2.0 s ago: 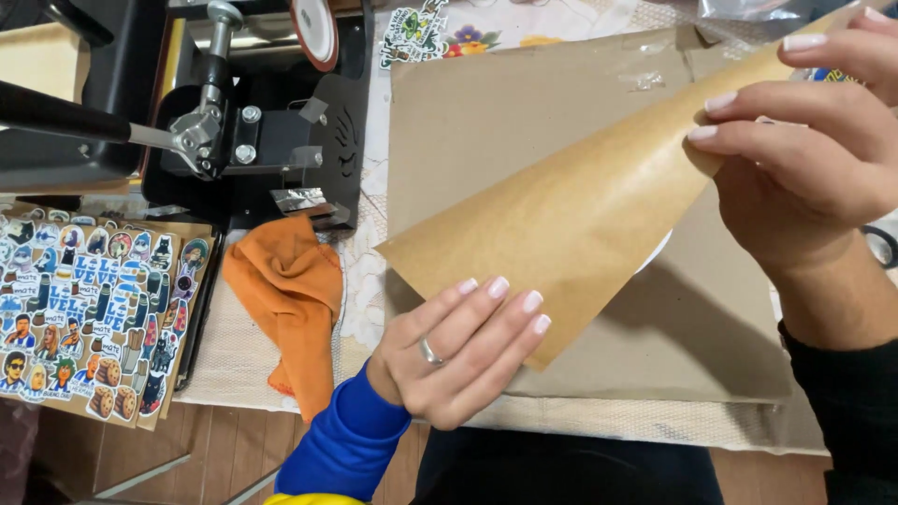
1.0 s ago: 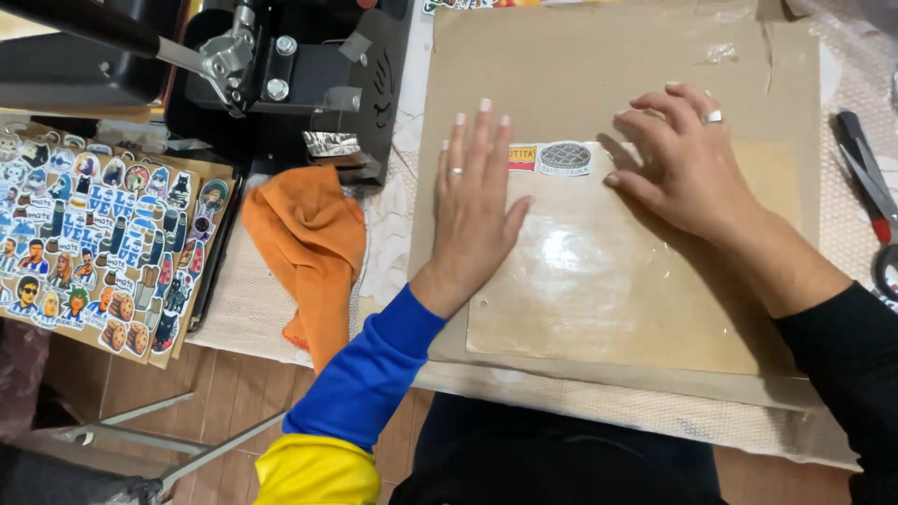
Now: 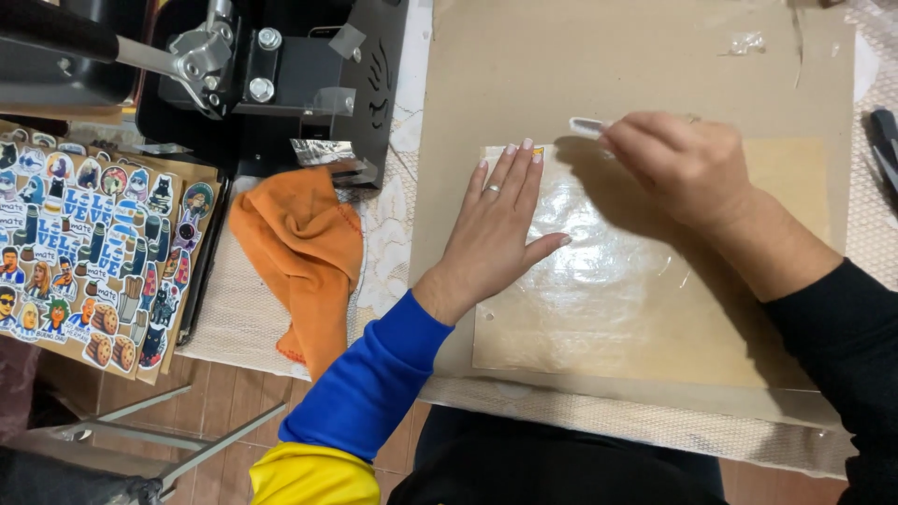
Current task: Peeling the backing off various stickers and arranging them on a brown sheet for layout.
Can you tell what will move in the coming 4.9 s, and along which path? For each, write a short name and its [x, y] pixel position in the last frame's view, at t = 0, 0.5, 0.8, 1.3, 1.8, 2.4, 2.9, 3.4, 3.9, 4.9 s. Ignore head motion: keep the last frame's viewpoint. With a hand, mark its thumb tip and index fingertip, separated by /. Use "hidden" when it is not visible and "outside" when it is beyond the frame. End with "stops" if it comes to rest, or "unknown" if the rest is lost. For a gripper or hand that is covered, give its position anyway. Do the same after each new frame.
glossy brown sheet: [648, 262] [648, 262] [648, 262] [648, 262] [648, 262] [648, 262] [665, 257] [714, 195] [734, 197] [667, 227]
oval pie sticker: [588, 128] [573, 163] [574, 160] [574, 161] [570, 157] [573, 159] [587, 128] stops
left hand: [567, 235]/[537, 157] [565, 222]/[537, 149] [563, 220]/[548, 158] [563, 219]/[549, 161] [563, 217]/[548, 161] [564, 221]/[526, 133] [527, 191]/[465, 114] [540, 275]/[559, 279] [510, 184]/[465, 111] [590, 191]/[568, 116]
right hand: [602, 145]/[611, 131] [581, 182]/[583, 173] [578, 181]/[583, 174] [581, 190]/[580, 180] [578, 192]/[572, 176] [587, 184]/[582, 172] [675, 174]/[663, 148] [865, 225]/[878, 237] [827, 36]/outside [534, 295]/[538, 245]

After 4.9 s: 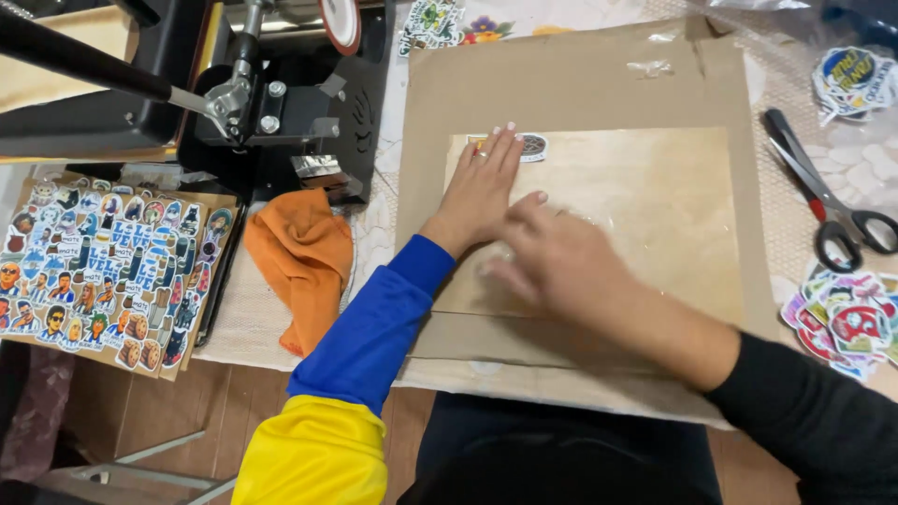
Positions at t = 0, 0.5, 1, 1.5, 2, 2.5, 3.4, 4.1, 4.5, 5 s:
glossy brown sheet: [596, 224] [596, 224] [596, 224] [596, 224] [596, 224] [596, 224] [568, 148] [577, 152] stops
pile of colorful stickers: [845, 320] [845, 320] [845, 320] [844, 314] [852, 323] [868, 340] [578, 233] [567, 242] stops
red character sticker with white back: [859, 323] [859, 323] [859, 323] [859, 323] [860, 333] [869, 339] [571, 229] [550, 244] stops
pink drink sticker: hidden hidden hidden hidden hidden hidden hidden [822, 327] [801, 328] [737, 326]
green coffee cup sticker: hidden hidden hidden hidden hidden hidden hidden [831, 277] [824, 286] [789, 298]
left hand: [544, 199]/[521, 140] [533, 127]/[517, 85] [621, 72]/[617, 80] [865, 321]/[810, 280] outside/[825, 273] outside/[861, 288] [516, 221]/[533, 186] [673, 320]/[685, 294] [805, 329]/[800, 312] [762, 321]/[740, 312]
right hand: [489, 276]/[491, 236] [416, 447]/[447, 412] [637, 409]/[624, 395] [853, 349]/outside [835, 359]/[873, 301] [850, 361]/[868, 326] [591, 247]/[589, 210] [803, 310]/[840, 259] [817, 309]/[826, 250] [787, 309]/[778, 279]

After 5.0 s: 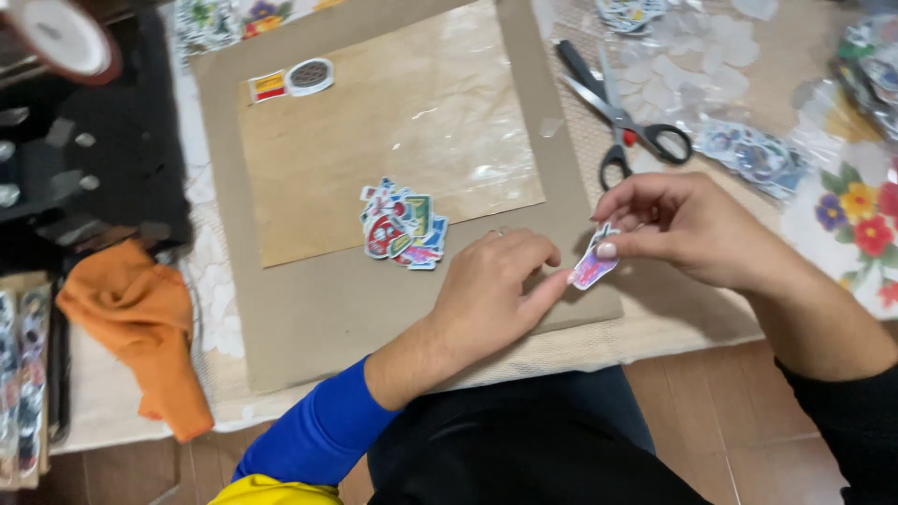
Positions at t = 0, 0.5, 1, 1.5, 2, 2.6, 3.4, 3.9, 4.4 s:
black-handled scissors: [620, 122] [620, 122] [620, 122] [620, 122] [620, 122] [620, 122] [620, 122] [620, 122] [637, 115]
pink drink sticker: [592, 268] [491, 254] stops
strip of clear tape: hidden [298, 253] [72, 131] [67, 126] [341, 239] [380, 228] stops
left hand: [571, 276]/[555, 271] [308, 286]/[308, 292] [265, 294]/[263, 286] [264, 291]/[259, 282] [313, 235]/[320, 232] [371, 242]/[372, 239] [367, 236]/[365, 228] stops
right hand: [603, 253]/[593, 224] [280, 212]/[291, 213] [65, 120]/[103, 137] [78, 121]/[106, 125] [418, 226]/[383, 241] [461, 246]/[415, 230] [427, 271]/[389, 232] [423, 266]/[392, 224] [624, 149]/[652, 88]

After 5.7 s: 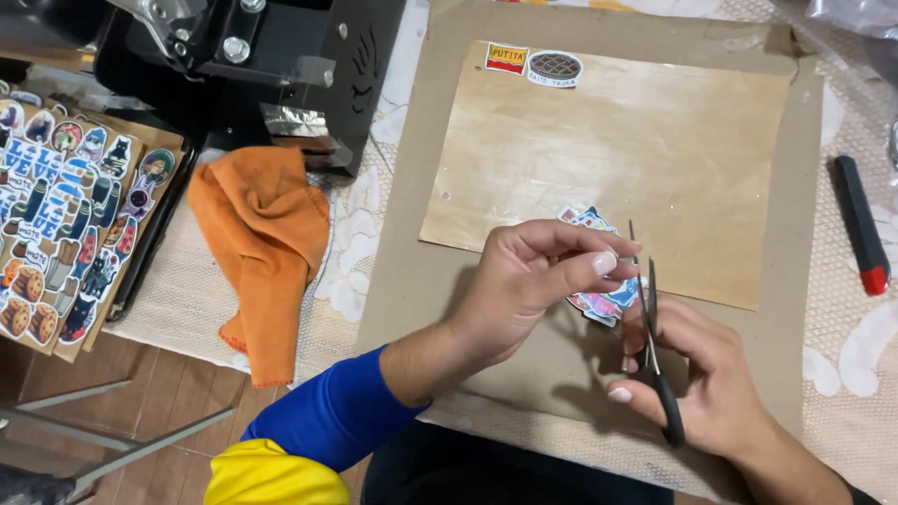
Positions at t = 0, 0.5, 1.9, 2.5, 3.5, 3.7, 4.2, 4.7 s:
black-handled scissors: [651, 344] [647, 339] [644, 293] [644, 290] [749, 246] stops
red character sticker with white back: [568, 268] [568, 268] [568, 268] [568, 268] [568, 268] [563, 265] [652, 228] [664, 246]
strip of clear tape: [627, 264] [629, 264] [593, 221] [588, 228] [583, 220] [576, 209] [637, 236] [669, 257]
left hand: [606, 263]/[617, 256] [613, 265]/[621, 258] [588, 231]/[575, 148] [586, 231]/[578, 161] [579, 217]/[547, 137] [570, 211]/[536, 129] [604, 268]/[590, 151] [619, 295]/[620, 178]
right hand: [608, 385]/[634, 363] [602, 383]/[633, 361] [660, 301]/[667, 301] [661, 297]/[667, 297] [610, 304]/[628, 280] [553, 288]/[572, 262] [684, 226]/[663, 245] [701, 251]/[658, 249]

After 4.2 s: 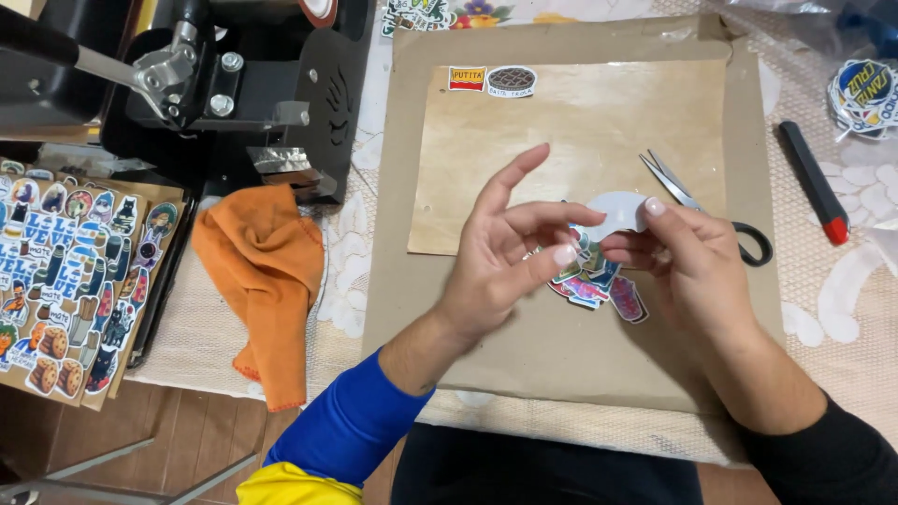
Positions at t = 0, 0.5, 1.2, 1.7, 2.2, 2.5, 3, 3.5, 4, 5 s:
red character sticker with white back: [617, 213] [632, 228] [635, 231] [596, 252] [604, 254] [606, 254] [603, 255] [601, 255] [614, 257] [583, 258]
strip of clear tape: [596, 220] [629, 235] [607, 230] hidden hidden hidden [609, 262] [620, 282] [611, 289] [608, 286]
left hand: [570, 253]/[545, 151] [587, 275]/[577, 172] [585, 250]/[561, 171] [580, 245]/[567, 194] [591, 264]/[591, 257] [598, 271]/[598, 266] [595, 267]/[595, 265] [584, 262]/[590, 261] [601, 300]/[620, 296] [592, 269]/[598, 229]
right hand: [648, 208]/[633, 228] [667, 229]/[629, 232] [648, 230]/[634, 225] [614, 248]/[605, 230] [627, 255]/[621, 236] [616, 266]/[619, 253] [611, 264]/[617, 257] [636, 280]/[624, 281] [623, 294]/[619, 302] [612, 292]/[617, 284]

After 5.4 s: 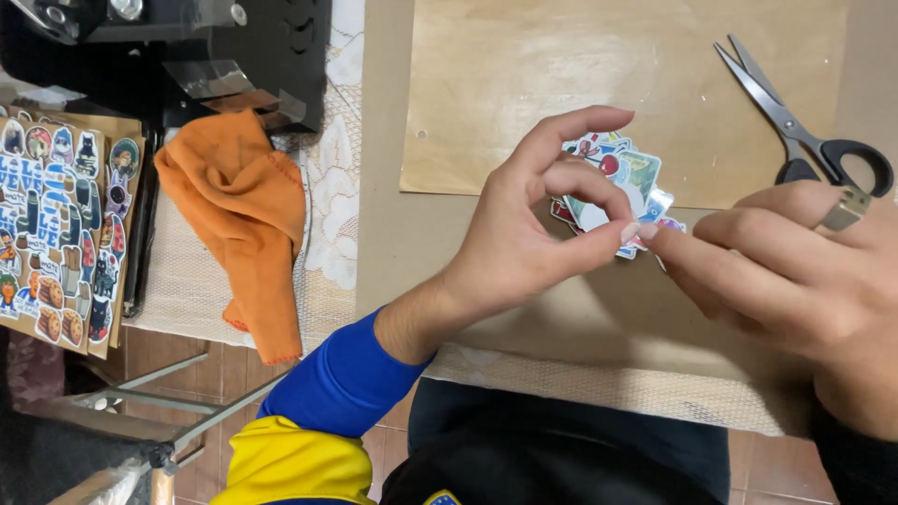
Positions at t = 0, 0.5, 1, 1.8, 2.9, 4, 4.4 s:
red character sticker with white back: [589, 213] [589, 213] [598, 214] [607, 216] [601, 198] [540, 131] hidden
strip of clear tape: [638, 231] [649, 243] [640, 250] [625, 231] hidden hidden hidden
left hand: [634, 226]/[627, 117] [642, 249]/[641, 128] [624, 260]/[668, 157] [600, 257]/[599, 193] [605, 208]/[625, 189] [551, 128]/[555, 114] [541, 137]/[549, 91]
right hand: [679, 223]/[655, 225] [709, 246]/[669, 225] [667, 240]/[670, 233] [636, 233]/[634, 153] [623, 214]/[647, 125] [685, 176]/[731, 83] [616, 213]/[629, 118]

